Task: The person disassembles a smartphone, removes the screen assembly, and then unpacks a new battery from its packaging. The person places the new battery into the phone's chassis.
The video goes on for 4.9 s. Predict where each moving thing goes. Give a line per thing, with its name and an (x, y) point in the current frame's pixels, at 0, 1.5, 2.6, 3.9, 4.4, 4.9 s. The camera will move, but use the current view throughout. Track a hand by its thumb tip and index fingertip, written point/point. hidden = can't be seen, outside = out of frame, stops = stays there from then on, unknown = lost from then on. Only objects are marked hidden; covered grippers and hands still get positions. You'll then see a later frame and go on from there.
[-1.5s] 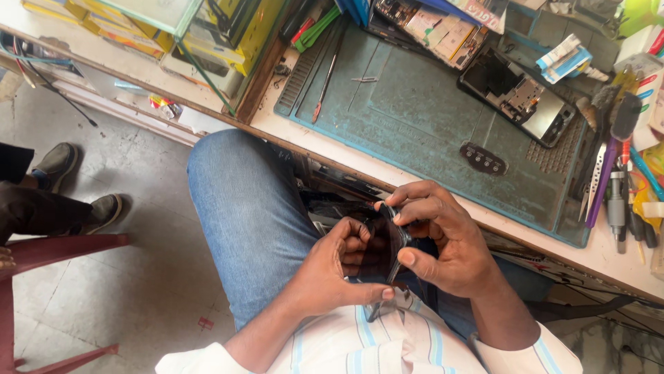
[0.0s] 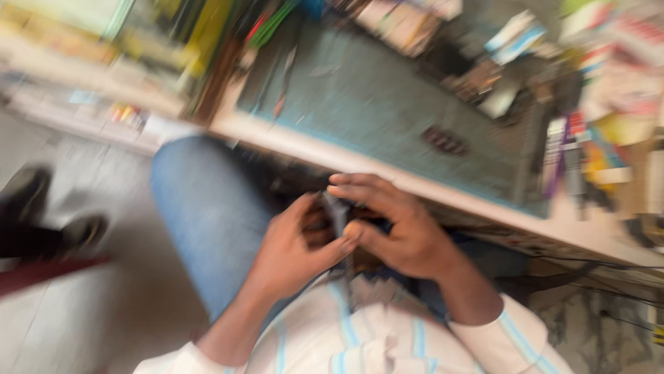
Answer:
smartphone chassis frame: (340, 231) (353, 76) (372, 80) (426, 101) (420, 98) (408, 91)
old silver-backed screen assembly: (333, 229) (346, 80) (363, 86) (410, 112) (406, 110) (395, 102)
dark oval pry tool: (444, 141) hidden (421, 108) hidden hidden hidden
left hand: (350, 243)/(330, 199) (357, 72)/(332, 59) (425, 121)/(340, 9) (456, 158)/(358, 37) (454, 140)/(373, 50) (445, 139)/(375, 54)
right hand: (351, 227)/(342, 192) (396, 115)/(405, 99) (399, 96)/(412, 80) (471, 130)/(437, 76) (475, 135)/(432, 78) (460, 136)/(461, 99)

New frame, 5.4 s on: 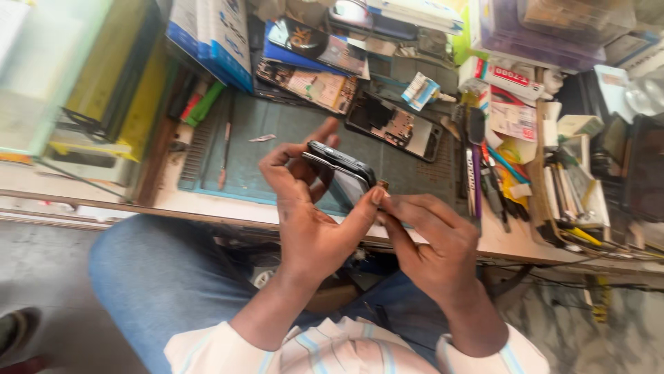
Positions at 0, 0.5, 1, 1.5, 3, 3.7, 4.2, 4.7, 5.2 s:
smartphone chassis frame: (345, 173) (366, 173) (404, 168) (397, 180) (389, 186) (371, 205) (365, 182) (361, 172) (322, 178)
old silver-backed screen assembly: (339, 183) (358, 185) (396, 179) (385, 192) (364, 194) (345, 200) (353, 173) (343, 170) (331, 167)
dark oval pry tool: hidden hidden hidden hidden hidden (406, 191) (390, 191) (366, 214) (376, 203)
left hand: (370, 191)/(308, 148) (395, 189)/(331, 152) (431, 186)/(371, 141) (419, 206)/(364, 150) (405, 211)/(353, 161) (373, 241)/(347, 147) (332, 191)/(338, 179) (341, 165)/(335, 142) (344, 164)/(313, 136)
right hand: (384, 215)/(385, 196) (401, 220)/(400, 199) (403, 228)/(405, 220) (396, 233)/(401, 225) (393, 237)/(394, 225) (396, 209)/(392, 195) (378, 203)/(381, 197) (372, 217)/(373, 205) (374, 218)/(378, 210)

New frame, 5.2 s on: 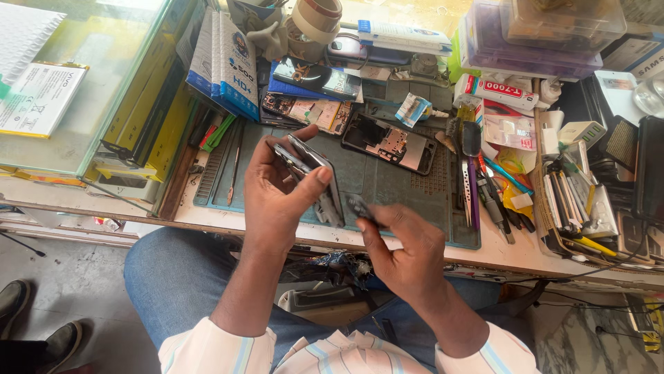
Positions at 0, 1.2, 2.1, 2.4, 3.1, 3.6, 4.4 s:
smartphone chassis frame: (309, 185) (314, 182) (274, 183) (270, 182) (268, 191) (254, 185) (285, 179)
old silver-backed screen assembly: (317, 175) (333, 170) (292, 175) (335, 162) (401, 152) (419, 144) (419, 136)
dark oval pry tool: (360, 207) (363, 232) (396, 199) (396, 199) hidden hidden hidden
left hand: (327, 171)/(302, 148) (337, 171)/(310, 150) (249, 164)/(280, 137) (221, 164)/(265, 124) (198, 172)/(264, 130) (178, 167)/(244, 126) (231, 168)/(266, 130)
right hand: (360, 221)/(364, 214) (365, 240)/(375, 243) (312, 236)/(317, 183) (327, 224)/(336, 167) (384, 207)/(377, 159) (447, 177)/(405, 148) (461, 171)/(405, 155)

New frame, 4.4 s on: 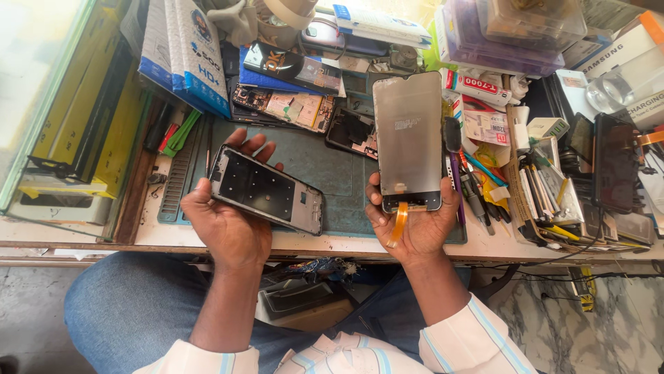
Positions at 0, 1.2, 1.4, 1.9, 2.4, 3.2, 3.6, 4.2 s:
smartphone chassis frame: (267, 191) (286, 189) (290, 193) (276, 200) stops
old silver-backed screen assembly: (409, 141) (408, 144) (404, 148) (398, 151) (388, 150) (350, 162) (343, 171) (335, 176)
left hand: (201, 181)/(241, 134) (268, 168)/(242, 141) (282, 181)/(244, 147) (284, 185)/(235, 150) (292, 192)/(243, 146) (347, 197)/(326, 175) (323, 179)/(281, 131) (314, 188)/(278, 140)
right hand: (452, 178)/(394, 160) (439, 178)/(390, 156) (437, 186)/(387, 162) (431, 187)/(382, 164) (425, 183)/(373, 166) (404, 186)/(355, 179) (401, 189)/(347, 186) (393, 189)/(342, 189)

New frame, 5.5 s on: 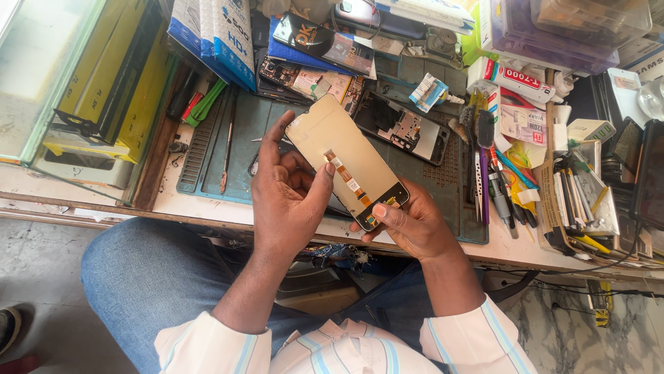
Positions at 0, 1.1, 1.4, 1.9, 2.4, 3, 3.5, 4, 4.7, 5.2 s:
old silver-backed screen assembly: (347, 163) (347, 165) (347, 159) (337, 174) (344, 179) (357, 179) (420, 174) outside outside hidden
left hand: (327, 165)/(285, 111) (326, 168)/(281, 115) (336, 171)/(277, 106) (343, 177)/(279, 108) (349, 185)/(300, 105) (368, 183)/(315, 103) (395, 228)/(333, 108) (400, 227)/(389, 151) (388, 215)/(388, 162) (364, 219)/(365, 171)
right hand: (382, 207)/(364, 182) (381, 210)/(364, 181) (373, 209)/(359, 180) (391, 237)/(352, 182) (391, 229)/(357, 187) (404, 241)/(366, 186) (479, 222)/(422, 188) outside outside (546, 188)/(547, 179)

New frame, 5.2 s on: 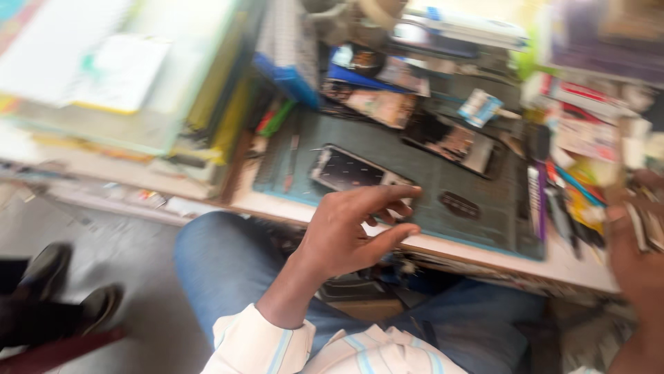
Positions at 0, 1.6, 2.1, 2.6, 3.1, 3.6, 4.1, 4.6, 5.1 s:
white bubble-wrap sleeve: (60, 47) hidden (370, 279) (348, 282) (345, 294) (370, 307) (366, 319) (354, 340) (337, 316)
right hand: (619, 215)/(621, 206) (431, 266)/(430, 249) (418, 277)/(412, 258) (395, 281)/(381, 265) (374, 286)/(353, 281) (372, 294)/(355, 280) (402, 328)/(408, 307) (380, 349)/(378, 341) (462, 356)/(458, 340)

